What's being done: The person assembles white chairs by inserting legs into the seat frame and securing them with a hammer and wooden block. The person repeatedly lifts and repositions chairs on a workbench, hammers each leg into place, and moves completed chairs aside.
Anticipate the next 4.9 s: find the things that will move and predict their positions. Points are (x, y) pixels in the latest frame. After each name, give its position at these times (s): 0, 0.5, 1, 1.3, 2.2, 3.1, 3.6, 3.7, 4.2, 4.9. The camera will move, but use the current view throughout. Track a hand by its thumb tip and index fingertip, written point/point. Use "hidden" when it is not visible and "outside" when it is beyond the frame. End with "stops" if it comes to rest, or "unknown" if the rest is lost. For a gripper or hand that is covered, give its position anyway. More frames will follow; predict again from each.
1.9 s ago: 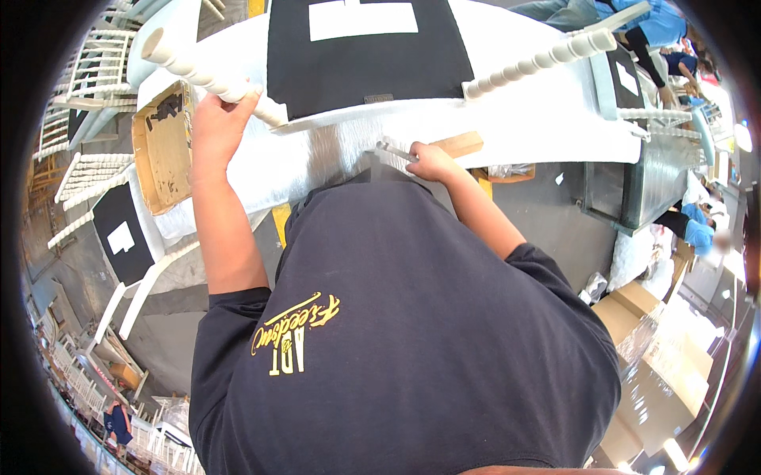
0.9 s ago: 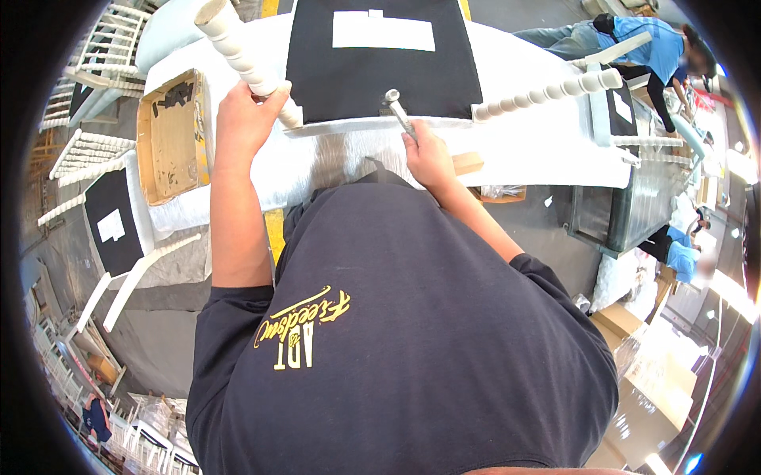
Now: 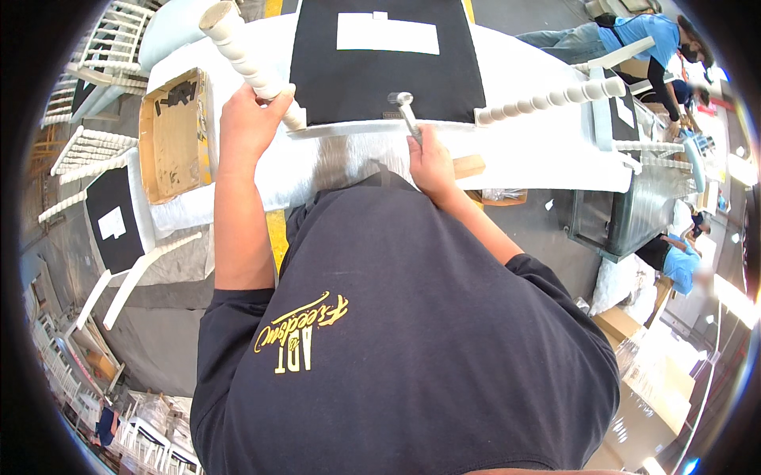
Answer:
small metal hammer: (409, 119) (416, 119) (405, 121) (407, 118) (405, 125) (423, 154) (360, 159) (352, 162) (265, 192) (210, 220)
wooden block: (467, 167) (467, 167) (467, 167) (467, 167) (467, 167) (467, 167) (467, 167) (451, 170) (396, 164) (190, 128)
left hand: (290, 90)/(275, 90) (290, 90)/(275, 89) (292, 90)/(277, 89) (291, 89)/(276, 89) (294, 85)/(279, 89) (372, 137)/(372, 126) (360, 143)/(371, 152) (348, 145)/(358, 152) (250, 170)/(262, 180) (198, 195)/(206, 207)
right hand: (409, 139)/(414, 130) (410, 139)/(418, 133) (406, 142)/(414, 136) (411, 140)/(419, 134) (412, 144)/(420, 141) (419, 163)/(428, 159) (427, 159)/(434, 159) (454, 156)/(469, 157) (414, 153)/(413, 158) (202, 108)/(216, 106)

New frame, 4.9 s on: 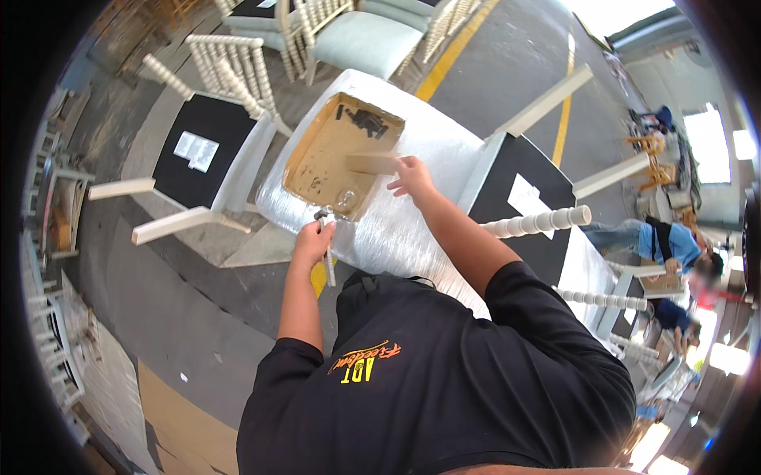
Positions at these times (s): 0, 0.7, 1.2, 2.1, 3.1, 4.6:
white chair with black seat underside: (526, 208) (526, 208) (531, 220) (584, 265) (591, 264) hidden
small metal hammer: (327, 247) (323, 192) (326, 180) (326, 180) (326, 180) hidden
left hand: (335, 220)/(330, 234) (343, 180)/(328, 179) (462, 193)/(457, 187) (595, 299)/(586, 301) (373, 343)/(379, 351) (181, 403)/(185, 401)
right hand: (394, 159)/(396, 163) (482, 306)/(476, 309) (600, 275)/(605, 280) (625, 336)/(626, 332) (491, 264)/(489, 265) (117, 319)/(120, 318)

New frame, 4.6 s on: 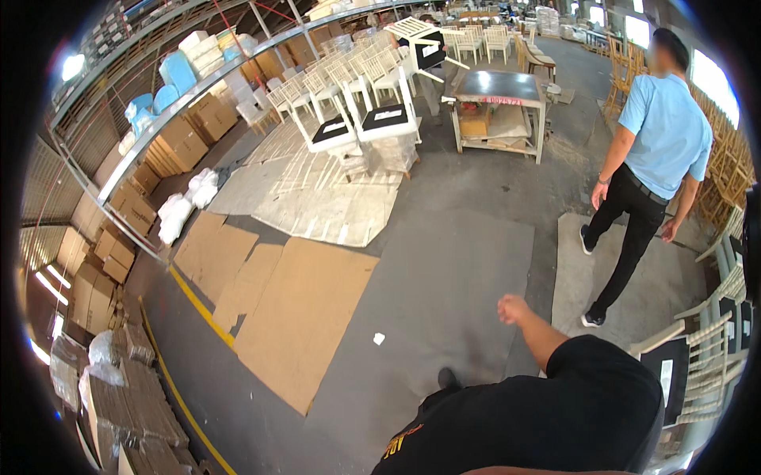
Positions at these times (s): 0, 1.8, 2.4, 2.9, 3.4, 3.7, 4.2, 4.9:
white chair with black seat underside: (331, 131) (331, 131) (331, 131) (325, 124) (309, 128) (307, 135) (289, 171) (293, 252)
left hand: (415, 426)/(420, 431) (342, 141)/(346, 144) (290, 141)/(294, 144) (296, 126)/(298, 129) (292, 132)/(298, 131) (305, 134)/(313, 130) (302, 147)/(303, 156) (306, 212)/(310, 207)
right hand: (496, 306)/(494, 307) (408, 171)/(408, 175) (340, 115)/(349, 108) (335, 105)/(337, 105) (318, 96)/(321, 95) (301, 104)/(304, 101) (263, 149)/(265, 146) (239, 245)/(237, 246)

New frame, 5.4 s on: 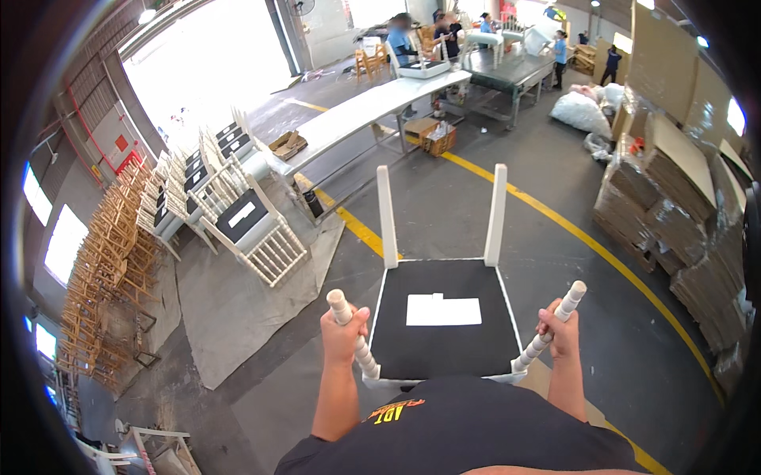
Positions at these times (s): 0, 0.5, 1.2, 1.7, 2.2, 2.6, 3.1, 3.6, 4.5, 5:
white chair with black seat underside: (442, 321) (401, 139) (349, 78) (328, 81) (330, 87) (325, 91) (325, 100) stops
small metal hammer: hidden hidden hidden hidden (294, 122) (294, 122) (294, 122) (292, 141) (332, 122) (338, 124)
left hand: (365, 311)/(355, 318) (339, 123)/(335, 128) (325, 68)/(324, 71) (321, 76)/(321, 79) (327, 85)/(326, 85) (302, 85)/(301, 88) (311, 105)/(307, 109) (294, 145)/(293, 150) (324, 120)/(325, 123) (295, 137)/(286, 135)
right hand: (541, 312)/(550, 318) (463, 100)/(469, 100) (398, 54)/(398, 50) (371, 61)/(371, 60) (369, 67)/(370, 69) (348, 73)/(350, 74) (356, 79)/(355, 78) (375, 100)/(376, 102) stops

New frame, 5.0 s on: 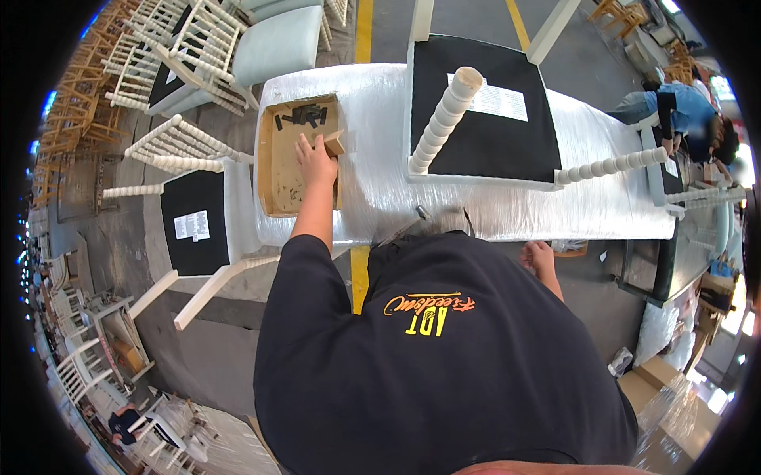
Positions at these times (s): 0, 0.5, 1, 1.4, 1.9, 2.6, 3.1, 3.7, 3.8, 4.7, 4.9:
wooden block: (329, 144) (420, 205) (481, 229) (509, 272) (543, 231) (519, 176) (523, 177) stops
small black plate: hidden hidden hidden hidden hidden (417, 205) (492, 172) (475, 169) (476, 168) (483, 172) (483, 171)
left hand: (330, 156)/(318, 131) (412, 191)/(421, 187) (371, 181)/(378, 179) (327, 104)/(316, 108) (323, 121)/(323, 125) (415, 208)/(415, 200) (485, 173)/(494, 166) (477, 171)/(474, 167) (477, 171)/(476, 167) (479, 175)/(483, 169) (479, 175)/(483, 168)
right hand: (527, 239)/(524, 243) (484, 213)/(476, 197) (475, 246)/(483, 231) (497, 265)/(505, 270) (538, 214)/(536, 215) (505, 185)/(511, 163) (524, 184)/(520, 164) (522, 186)/(518, 165) (521, 185)/(519, 164) (508, 187)/(519, 164) (509, 187)/(518, 164)

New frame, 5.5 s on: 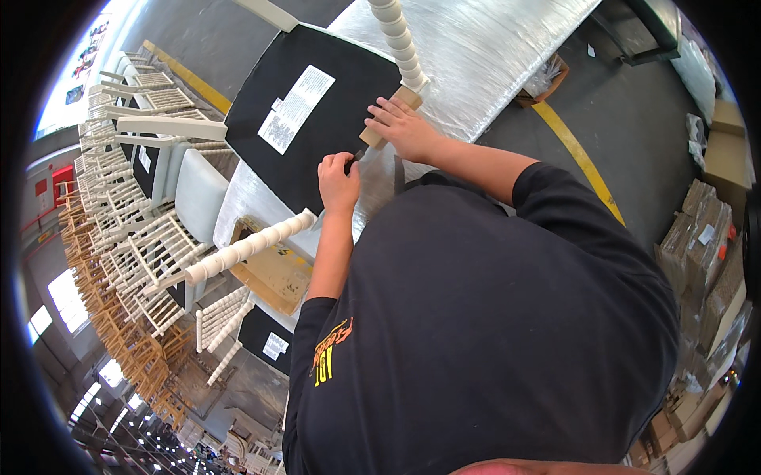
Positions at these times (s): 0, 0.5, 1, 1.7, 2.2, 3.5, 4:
wooden block: (390, 116) (390, 117) (390, 118) (392, 127) (394, 134) (391, 156) hidden
left hand: (356, 163)/(352, 156) (360, 160)/(355, 153) (360, 159)/(354, 151) (361, 159)/(355, 152) (360, 158)/(355, 154) (365, 153)/(369, 150) (362, 135)/(359, 131)

